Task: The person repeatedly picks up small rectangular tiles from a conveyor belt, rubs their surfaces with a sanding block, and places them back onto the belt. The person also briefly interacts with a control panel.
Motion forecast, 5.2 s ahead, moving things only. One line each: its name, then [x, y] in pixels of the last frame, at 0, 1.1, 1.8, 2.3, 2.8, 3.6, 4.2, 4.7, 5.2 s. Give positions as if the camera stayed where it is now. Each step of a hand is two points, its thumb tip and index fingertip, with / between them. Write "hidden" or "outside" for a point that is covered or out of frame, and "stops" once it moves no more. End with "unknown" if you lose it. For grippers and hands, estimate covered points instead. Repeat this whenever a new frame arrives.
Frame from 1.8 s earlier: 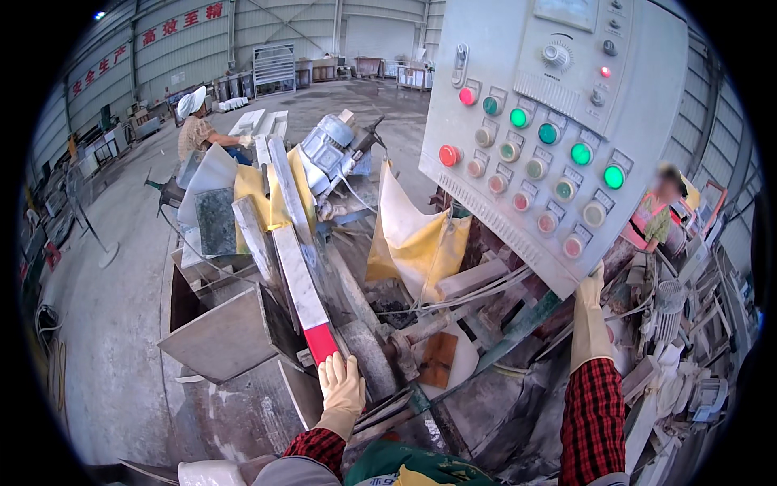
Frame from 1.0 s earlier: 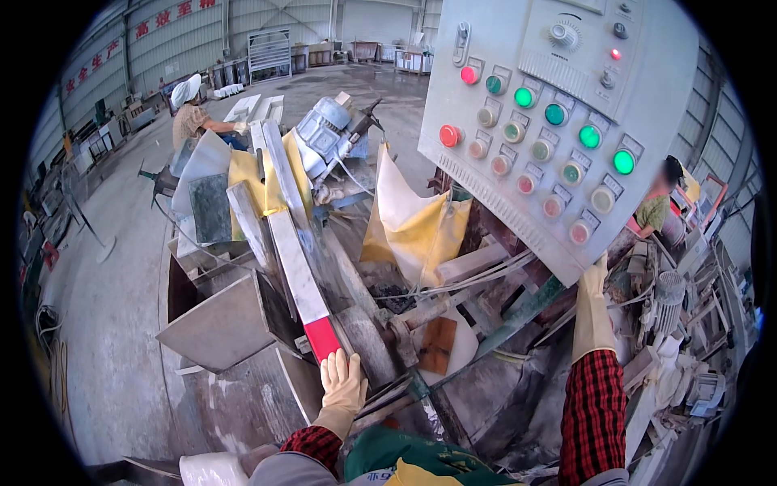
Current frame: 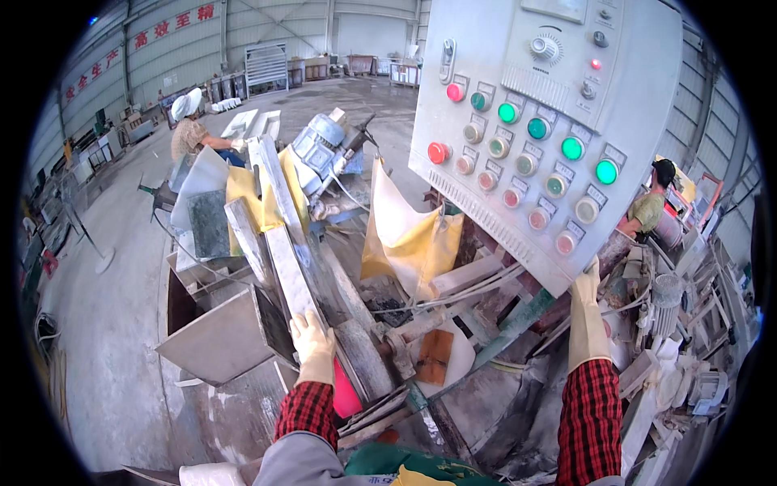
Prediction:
small white marble tile: [306, 316] [614, 460] [615, 479] hidden hidden hidden hidden hidden hidden
small white marble tile: hidden hidden hidden [312, 304] [306, 310] [322, 354] [588, 438] outside outside
left hand: [332, 331]/[310, 312] [503, 453]/[525, 441] [474, 430]/[479, 419] [377, 339]/[359, 325] [323, 316]/[289, 298] [327, 372]/[304, 348] [537, 464]/[563, 442] [496, 436]/[502, 424] [483, 428]/[486, 418]
right hand: [574, 258]/[582, 248] [574, 457]/[589, 459] [595, 483]/[597, 485] outside/[602, 485] [540, 432]/[542, 425] [503, 439]/[504, 430] [556, 446]/[573, 439] outside outside

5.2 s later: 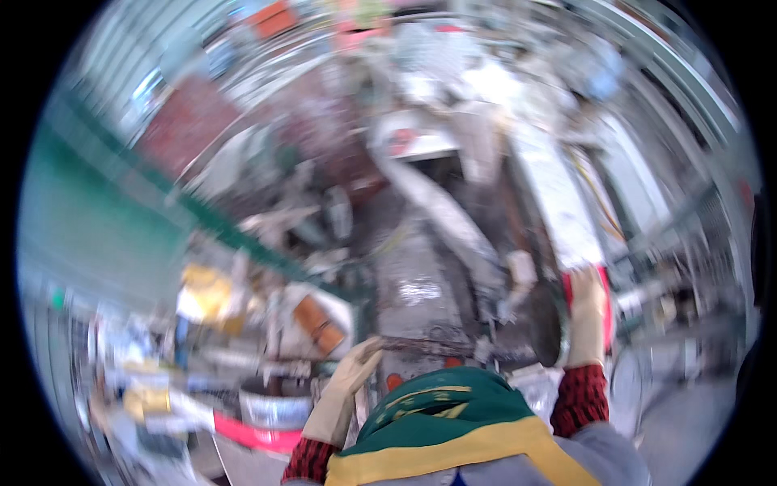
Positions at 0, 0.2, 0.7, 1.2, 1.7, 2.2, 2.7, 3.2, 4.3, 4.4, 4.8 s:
small white marble tile: hidden [199, 420] [199, 420] [206, 422] [207, 418] [249, 413] [303, 391] [323, 380] [566, 266] [571, 264] [582, 258]
left hand: [380, 354]/[379, 339] [348, 357]/[345, 347] [226, 404]/[212, 422] [226, 402]/[214, 416] [218, 407]/[208, 417] [272, 404]/[273, 389] [310, 389]/[315, 372] [344, 362]/[342, 344] [396, 334]/[396, 319] [378, 340]/[378, 327] [368, 347]/[370, 337]
right hand: [602, 284]/[606, 273] [601, 280]/[603, 270] [436, 267]/[437, 252] [423, 299]/[427, 281] [392, 316]/[393, 300] [316, 371]/[305, 358] [308, 327]/[298, 315] [363, 367]/[346, 353] [563, 289]/[566, 277] [563, 273]/[572, 268] [571, 263]/[587, 258]

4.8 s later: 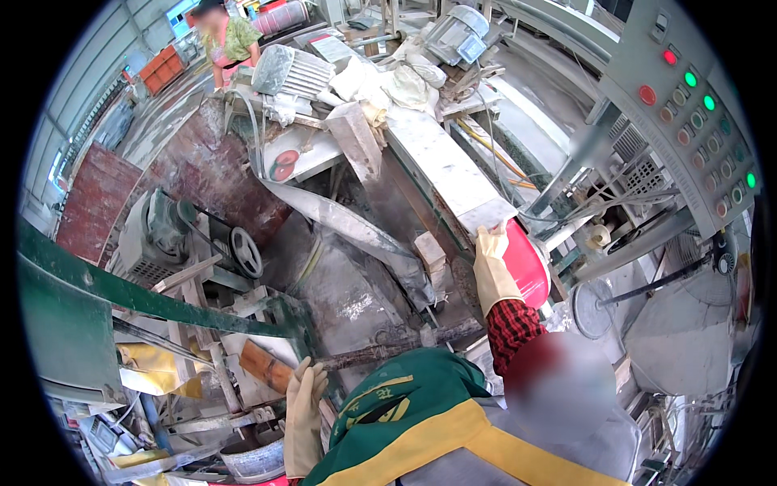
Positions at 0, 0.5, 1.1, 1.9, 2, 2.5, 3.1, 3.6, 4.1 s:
small white marble tile: hidden outside outside outside outside [240, 427] [256, 396] [268, 400] [322, 318]
left hand: [308, 372]/[308, 362] [275, 388]/[277, 378] [214, 475]/outside [216, 482]/outside outside [269, 409]/[268, 394] [293, 373]/[290, 352] [287, 338]/[285, 327] [364, 357]/[359, 335]
right hand: [479, 225]/[494, 214] [506, 223]/[504, 216] [364, 293]/[364, 278] [373, 313]/[370, 301] [368, 315]/[364, 304] [292, 370]/[280, 352] [306, 337]/[293, 321] [312, 360]/[310, 355] [380, 308]/[369, 295]

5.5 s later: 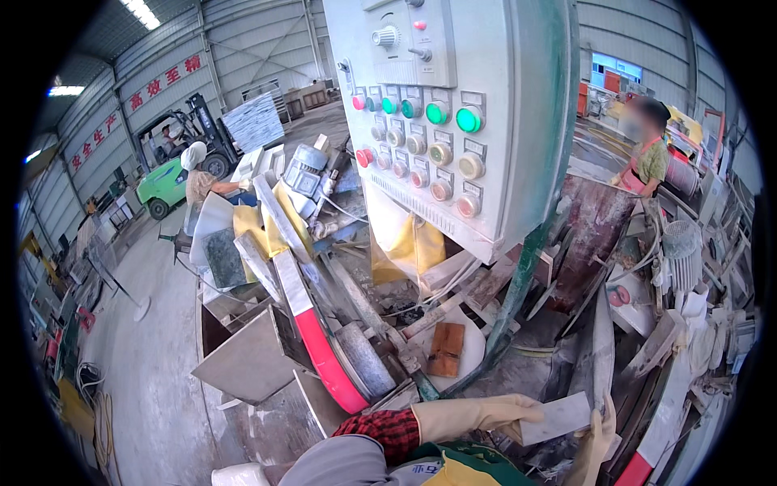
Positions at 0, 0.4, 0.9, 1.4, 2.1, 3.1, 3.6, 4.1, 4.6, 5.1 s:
small white marble tile: [555, 418] [554, 383] [520, 381] [524, 397] [525, 390] [639, 463] [647, 455] hidden hidden hidden
small white marble tile: hidden hidden hidden hidden hidden hidden [308, 342] [310, 321] [325, 340] [452, 352]
left hand: [541, 414]/[550, 418] [537, 377]/[547, 372] [511, 375]/[522, 368] [516, 386]/[526, 381] [520, 381]/[529, 376] [385, 340]/[383, 337] [336, 333]/[301, 324] [333, 328]/[307, 320] [343, 351]/[322, 343] [454, 383]/[446, 353]
right hand: [592, 411]/[602, 395] [568, 402]/[574, 392] [529, 409]/[541, 398] [552, 377]/[557, 362] [524, 419]/[544, 388] [631, 464]/[637, 473] [639, 468]/[638, 466] [597, 429]/[599, 420] [510, 383]/[510, 371] [454, 372]/[453, 355]

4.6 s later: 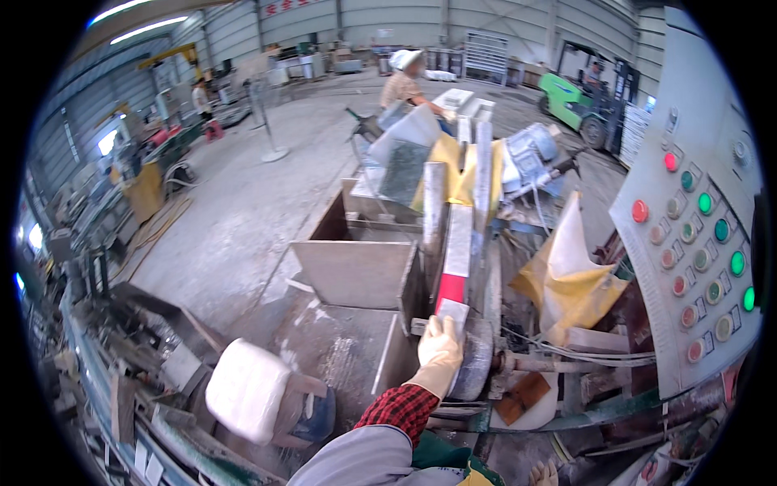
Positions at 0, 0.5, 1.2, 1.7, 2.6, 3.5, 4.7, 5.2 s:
small white marble tile: [452, 318] [546, 419] outside outside hidden hidden hidden hidden
small white marble tile: hidden hidden hidden hidden hidden [441, 277] hidden [551, 471]
left hand: [458, 339]/[447, 319] [523, 444]/[543, 417] outside outside outside/[547, 480] [480, 318]/[476, 296] [464, 316]/[468, 292] outside/[564, 476]
right hand: [542, 469]/[550, 459] [530, 435]/[539, 418] outside/[592, 485] outside unknown

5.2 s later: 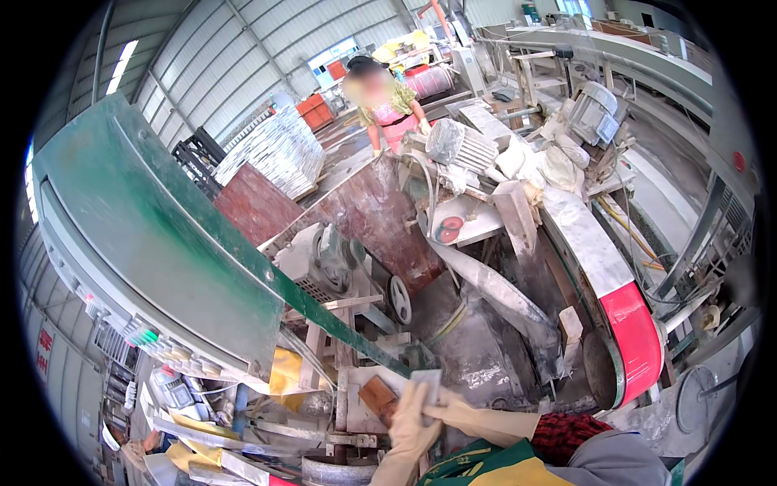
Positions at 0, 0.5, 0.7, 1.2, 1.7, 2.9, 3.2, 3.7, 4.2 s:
small white marble tile: [425, 391] [476, 373] [481, 381] [473, 376] [502, 364] [632, 289] [614, 286] stops
left hand: [436, 417]/[419, 389] [456, 393]/[466, 392] [464, 396]/[475, 397] [460, 396]/[466, 393] [485, 399]/[486, 373] [320, 452]/[307, 449] [308, 451]/[291, 448] [316, 452]/[297, 449] [317, 462]/[296, 460]
right hand: [427, 405]/[425, 388] [482, 383]/[483, 355] [499, 351]/[503, 331] [483, 400]/[489, 366] [512, 386]/[516, 357] [626, 299]/[623, 291] [601, 307]/[608, 297] [549, 353]/[553, 342] [508, 378]/[508, 367]

